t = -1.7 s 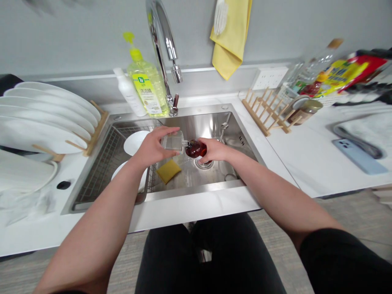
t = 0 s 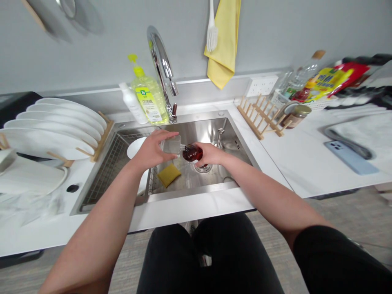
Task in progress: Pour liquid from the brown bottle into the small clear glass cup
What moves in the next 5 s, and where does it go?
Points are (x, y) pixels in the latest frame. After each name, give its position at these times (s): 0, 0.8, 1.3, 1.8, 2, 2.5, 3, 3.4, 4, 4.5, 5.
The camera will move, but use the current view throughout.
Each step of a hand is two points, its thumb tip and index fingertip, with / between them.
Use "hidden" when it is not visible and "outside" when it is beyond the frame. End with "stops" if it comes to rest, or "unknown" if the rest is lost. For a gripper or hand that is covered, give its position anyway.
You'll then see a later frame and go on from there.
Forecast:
brown bottle with white label: (193, 153) (192, 153) (193, 152) (192, 150) (192, 150) (192, 148) (192, 147) (194, 144) (195, 143) stops
small clear square bottle: (171, 145) (171, 144) (172, 142) (172, 140) (172, 138) (174, 136) (177, 133) (180, 129) (186, 124) (189, 120) (192, 120)
left hand: (180, 156)/(179, 135) (179, 155)/(180, 134) (180, 152)/(181, 131) (179, 151)/(181, 129) (180, 151)/(182, 128) (182, 149)/(184, 125) (184, 147)/(187, 123) (185, 142)/(191, 118) (187, 139)/(198, 116) (189, 137)/(201, 113) (190, 137)/(204, 113)
right hand: (195, 167)/(192, 153) (194, 167)/(191, 153) (195, 166)/(192, 152) (193, 166)/(192, 152) (193, 165)/(192, 152) (192, 164)/(190, 149) (192, 164)/(189, 144) (191, 161)/(189, 141) (192, 159)/(190, 137) (192, 157)/(191, 133) (193, 157)/(192, 133)

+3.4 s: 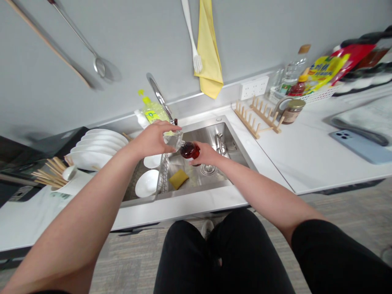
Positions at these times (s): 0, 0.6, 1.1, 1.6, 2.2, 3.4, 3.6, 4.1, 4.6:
small clear square bottle: (173, 140) (177, 136) (178, 133) (180, 133) (184, 133) (186, 133) (185, 133) (182, 133) (167, 147)
left hand: (178, 149)/(182, 130) (178, 147)/(186, 128) (179, 145)/(188, 126) (180, 145)/(190, 126) (181, 143)/(192, 125) (184, 143)/(195, 126) (183, 144)/(195, 126) (182, 145)/(192, 126) (177, 157)/(172, 135)
right hand: (189, 164)/(187, 148) (189, 163)/(187, 144) (189, 161)/(187, 142) (189, 161)/(187, 141) (189, 160)/(187, 140) (189, 161)/(188, 140) (189, 161)/(187, 140) (189, 161)/(187, 141) (190, 168)/(184, 150)

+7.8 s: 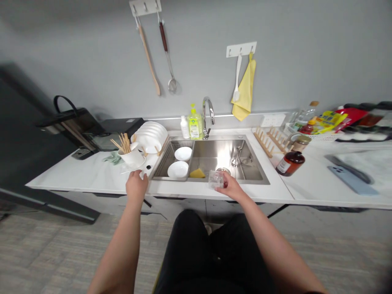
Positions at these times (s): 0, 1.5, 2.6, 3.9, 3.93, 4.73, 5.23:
small clear square bottle: (217, 180) (216, 197) (211, 215) (212, 224) (212, 225) (134, 185) (135, 177)
small white bottle cap: (141, 174) (207, 193) (206, 214) (206, 220) (206, 221) (131, 182) (132, 174)
left hand: (147, 174)/(143, 171) (211, 196)/(211, 191) (212, 225)/(209, 193) (219, 232)/(214, 203) (219, 234)/(216, 204) (143, 184)/(131, 180) (142, 175)/(131, 169)
right hand: (215, 189)/(216, 176) (210, 209)/(214, 186) (208, 234)/(214, 206) (216, 251)/(214, 207) (220, 254)/(214, 207) (225, 194)/(226, 187) (235, 185)/(235, 183)

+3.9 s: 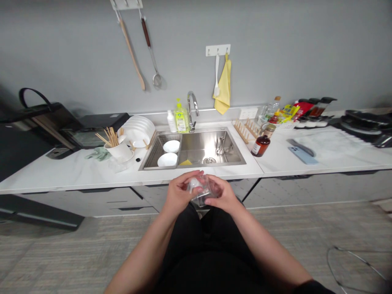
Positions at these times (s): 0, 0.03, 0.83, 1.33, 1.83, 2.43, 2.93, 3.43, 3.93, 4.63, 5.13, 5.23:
brown bottle with white label: (261, 146) (261, 146) (261, 146) (261, 146) (261, 146) (261, 146) (261, 145) (248, 154) (214, 180) (212, 193) (211, 194) (209, 196)
small clear square bottle: (200, 190) (199, 191) (125, 174) (127, 164) stops
black bottle cap: (138, 160) (138, 160) (138, 160) (138, 160) (156, 161) (180, 161) (181, 162) (192, 156) (213, 169) (212, 185) (210, 184) (208, 186)
small white bottle cap: (195, 184) (195, 185) (122, 170) (124, 161) (123, 163) stops
left hand: (204, 189)/(200, 172) (204, 190)/(202, 174) (135, 172)/(122, 170) (133, 165)/(121, 160) (147, 156)/(147, 157) (183, 162)/(180, 161) (185, 163)/(182, 162) (193, 157)/(189, 157) (216, 171)/(214, 170) (202, 178)/(205, 169) (212, 189)/(209, 177) (214, 190)/(210, 179)
right hand: (203, 204)/(201, 178) (206, 205)/(201, 178) (211, 173)/(211, 168) (218, 166)/(218, 165) (220, 166)/(219, 164) (249, 155)/(260, 154) (252, 147)/(265, 142) (239, 160)/(247, 149) (204, 192)/(211, 168) (203, 209)/(209, 179) (202, 209)/(208, 180) (202, 213)/(206, 182)

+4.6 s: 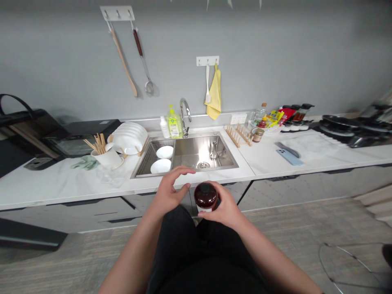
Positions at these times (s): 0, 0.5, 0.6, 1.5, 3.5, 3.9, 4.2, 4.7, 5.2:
brown bottle with white label: (206, 198) (206, 199) (204, 201) (251, 150) (250, 147) stops
small clear square bottle: (107, 176) (107, 176) (107, 176) (107, 176) (108, 179) (147, 179) (194, 183) (195, 188) (196, 188)
black bottle cap: (206, 190) (203, 189) (202, 192) (254, 143) (254, 139) stops
small white bottle cap: (104, 172) (104, 172) (104, 172) (104, 172) (105, 175) (144, 173) (191, 175) (195, 180) (195, 180)
left hand: (196, 183)/(198, 174) (206, 194)/(203, 182) (208, 195)/(204, 184) (167, 171)/(167, 166) (121, 178)/(103, 178) (153, 179)/(141, 175) (194, 190)/(191, 171) (197, 184)/(198, 174) (195, 183)/(193, 168)
right hand: (197, 214)/(203, 184) (197, 215)/(202, 185) (197, 219)/(200, 188) (243, 151)/(254, 146) (230, 162)/(238, 169) (224, 165)/(227, 168) (193, 195)/(192, 171) (195, 198)/(194, 177) (193, 198)/(194, 180)

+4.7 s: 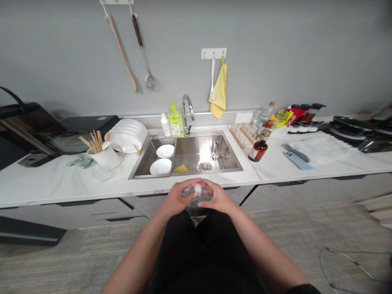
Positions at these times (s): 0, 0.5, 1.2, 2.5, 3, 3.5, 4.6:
brown bottle with white label: (258, 150) (258, 150) (258, 150) (258, 150) (258, 150) (258, 150) (225, 192)
small clear square bottle: (197, 195) (198, 195) (197, 200) (222, 173) stops
black bottle cap: (263, 142) (263, 142) (263, 142) (263, 142) (263, 142) (263, 142) (225, 178)
small white bottle cap: (198, 189) (197, 188) (196, 194) (116, 185) (115, 180) (115, 179) hidden
left hand: (200, 192)/(201, 180) (197, 191)/(196, 174) (200, 199)/(199, 181) (122, 183)/(115, 184) (121, 178)/(115, 180) (121, 177)/(114, 179) (198, 185)/(204, 175)
right hand: (197, 207)/(196, 183) (195, 208)/(196, 186) (195, 212)/(196, 189) (223, 181)/(224, 165) (225, 180)/(229, 162) (253, 165)/(258, 164) (217, 207)/(218, 185)

